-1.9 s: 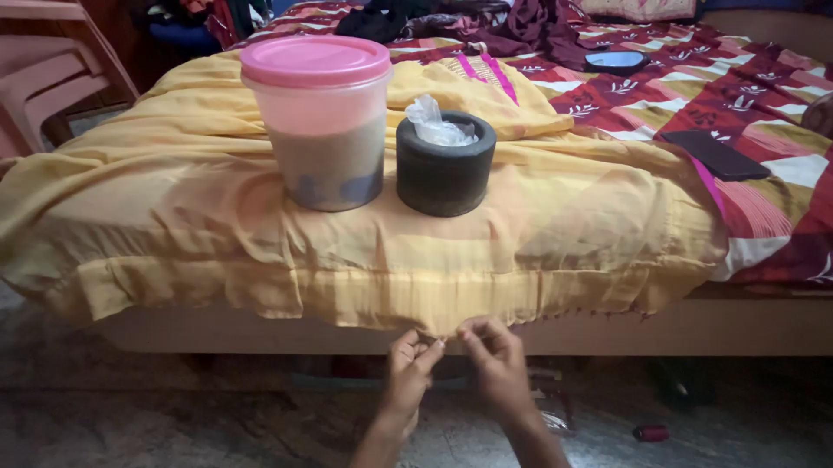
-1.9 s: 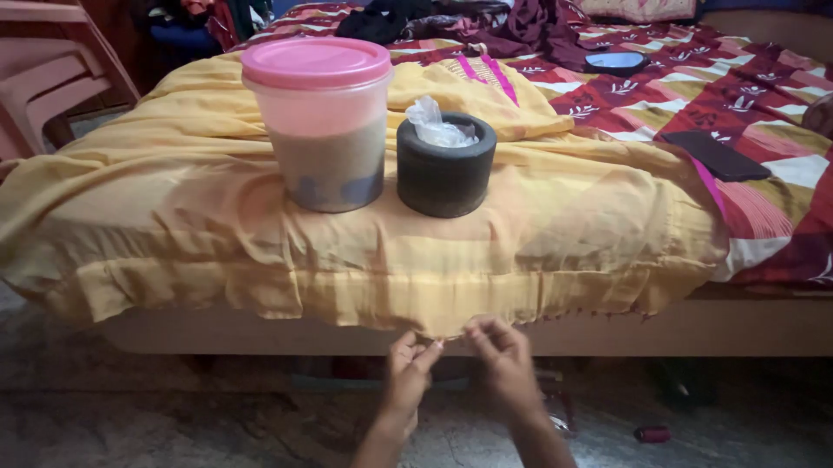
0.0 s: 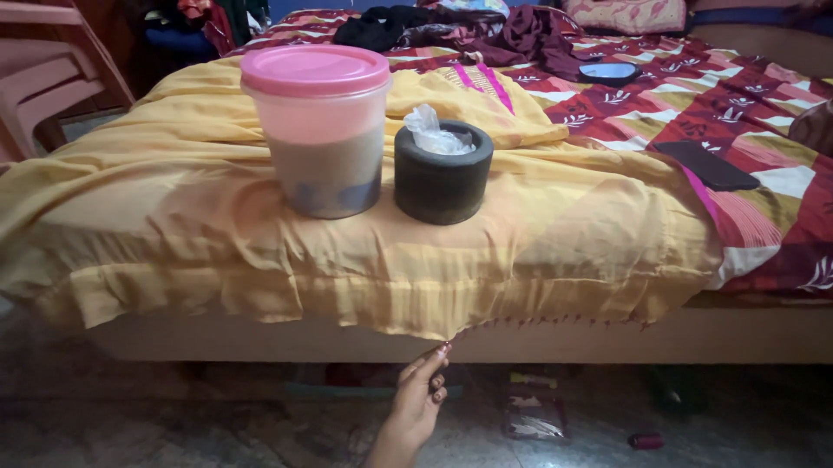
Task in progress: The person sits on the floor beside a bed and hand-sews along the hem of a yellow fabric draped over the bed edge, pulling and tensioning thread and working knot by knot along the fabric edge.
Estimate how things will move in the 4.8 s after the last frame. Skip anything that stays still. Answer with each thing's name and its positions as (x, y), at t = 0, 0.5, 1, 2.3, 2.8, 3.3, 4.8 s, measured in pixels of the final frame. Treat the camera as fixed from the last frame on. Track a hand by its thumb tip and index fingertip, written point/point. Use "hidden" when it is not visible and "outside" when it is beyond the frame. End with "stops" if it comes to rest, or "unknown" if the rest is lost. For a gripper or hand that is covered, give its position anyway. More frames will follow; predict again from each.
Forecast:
needle with dark red thread: (449, 343) (448, 346) (446, 355) (451, 374) (464, 359) (453, 356) (463, 349)
left hand: (440, 355)/(445, 349) (439, 353)/(442, 352) (440, 361)/(445, 359) (440, 399)/(443, 394) (455, 368)/(457, 364) (449, 363)/(444, 367) (460, 353)/(458, 349)

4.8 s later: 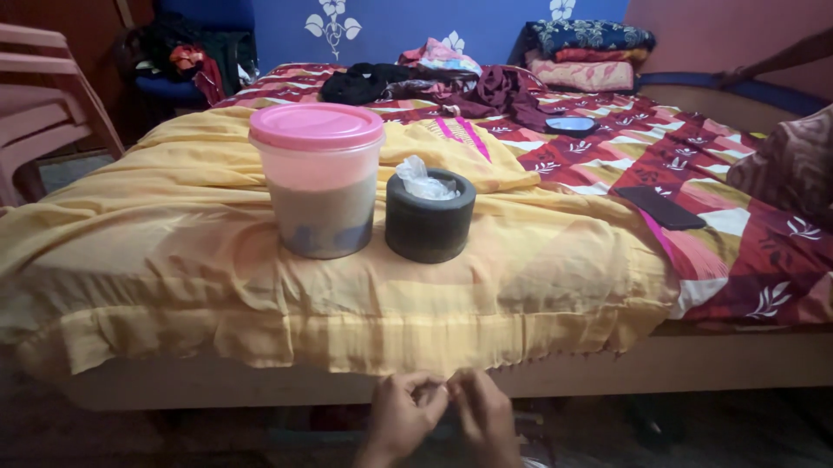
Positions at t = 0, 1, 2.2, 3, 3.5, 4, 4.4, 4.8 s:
needle with dark red thread: (446, 382) (449, 381) (442, 380) (456, 388) (450, 387) (428, 399) (443, 405) (441, 397)
left hand: (443, 386)/(441, 382) (444, 387)/(444, 382) (435, 375)/(454, 396) (451, 393)/(451, 387) (443, 388)/(442, 383) (416, 406)/(414, 408) (434, 416)/(433, 417) (431, 404)/(432, 401)
right hand: (456, 390)/(455, 384) (456, 393)/(458, 382) (460, 407)/(459, 396) (468, 394)/(463, 389) (458, 398)/(460, 384) (459, 398)/(453, 398) (462, 383)/(454, 381) (456, 384)/(451, 385)

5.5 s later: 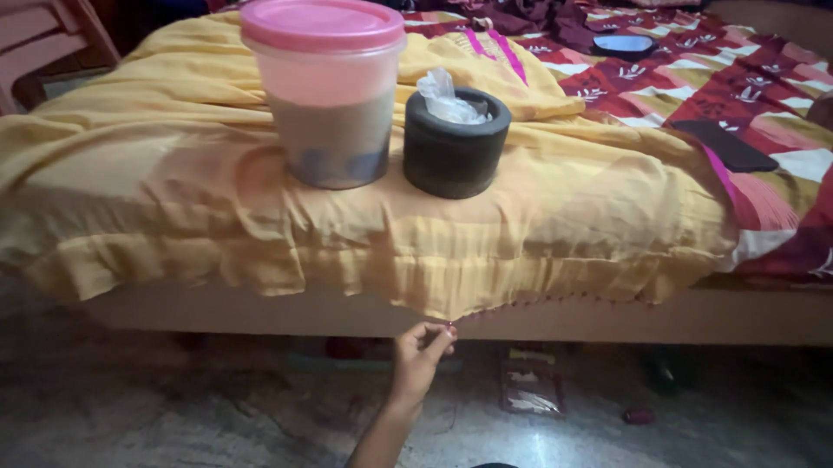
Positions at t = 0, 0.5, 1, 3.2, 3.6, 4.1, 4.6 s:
needle with dark red thread: (452, 326) (446, 332) (448, 335) (464, 424) outside (539, 443) (529, 447)
left hand: (449, 333)/(452, 332) (442, 338)/(446, 338) (442, 335)/(445, 336) (473, 391)/(477, 392) (391, 379)/(394, 383) outside outside

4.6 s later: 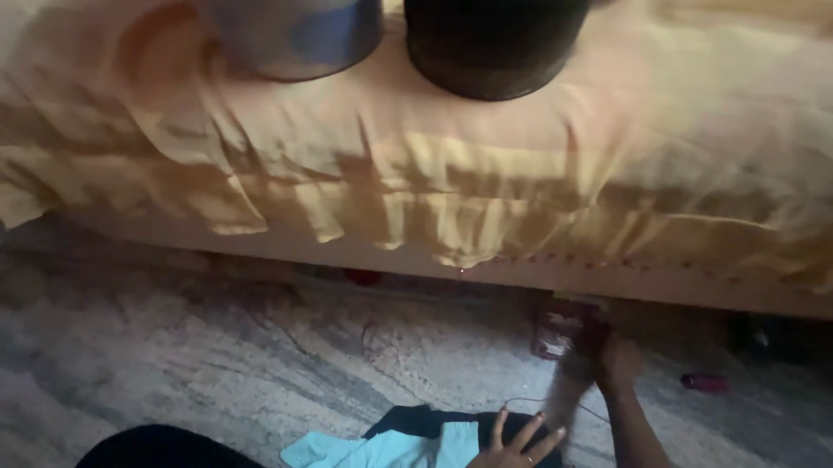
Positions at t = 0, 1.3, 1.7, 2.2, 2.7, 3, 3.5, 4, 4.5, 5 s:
needle with dark red thread: (560, 402) (516, 423) (475, 420) (421, 425) (410, 426) (410, 432) (421, 414) (467, 358) (444, 312) (446, 308)
left hand: outside/(557, 464) (506, 431)/(507, 407) (458, 438)/(464, 425) (398, 424)/(409, 411) (386, 422)/(401, 410) (393, 433)/(404, 421) (409, 431)/(410, 416) (417, 366)/(424, 360) (426, 287)/(408, 299) (413, 307)/(394, 325)
right hand: (599, 339)/(606, 335) (533, 420)/(537, 417) (485, 416)/(489, 409) (434, 438)/(437, 422) (424, 449)/(426, 440) (422, 446)/(424, 436) (431, 421)/(435, 395) (517, 354)/(513, 347) (456, 325)/(455, 311) (450, 320)/(453, 316)

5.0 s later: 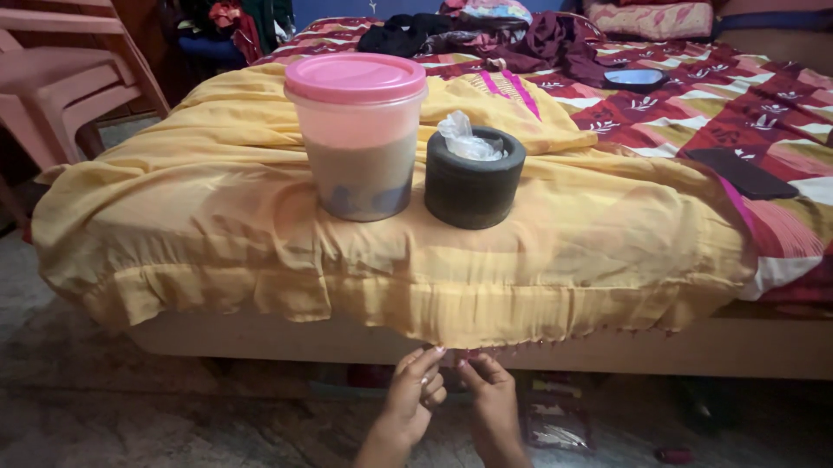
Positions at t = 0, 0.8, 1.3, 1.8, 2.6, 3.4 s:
left hand: (438, 348)/(426, 362) (438, 348)/(425, 365) (437, 349)/(426, 364) (439, 349)/(430, 362) (444, 349)/(444, 353) (447, 351)/(445, 353)

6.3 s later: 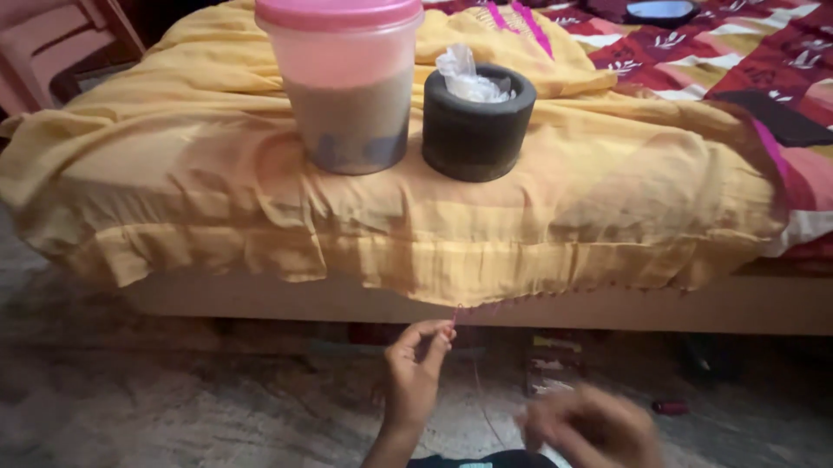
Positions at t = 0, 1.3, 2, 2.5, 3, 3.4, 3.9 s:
needle with dark red thread: (469, 351) (456, 343) (454, 343) (454, 325) (466, 332) (462, 325) (470, 324)
left hand: (445, 333)/(450, 329) (440, 366)/(437, 364) (439, 370)/(440, 370) (442, 330)/(449, 330) (454, 330)/(459, 334) (453, 332)/(455, 335) (460, 335)/(461, 339)
right hand: (537, 456)/(539, 422) (465, 354)/(460, 340) (455, 375)/(449, 364) unknown

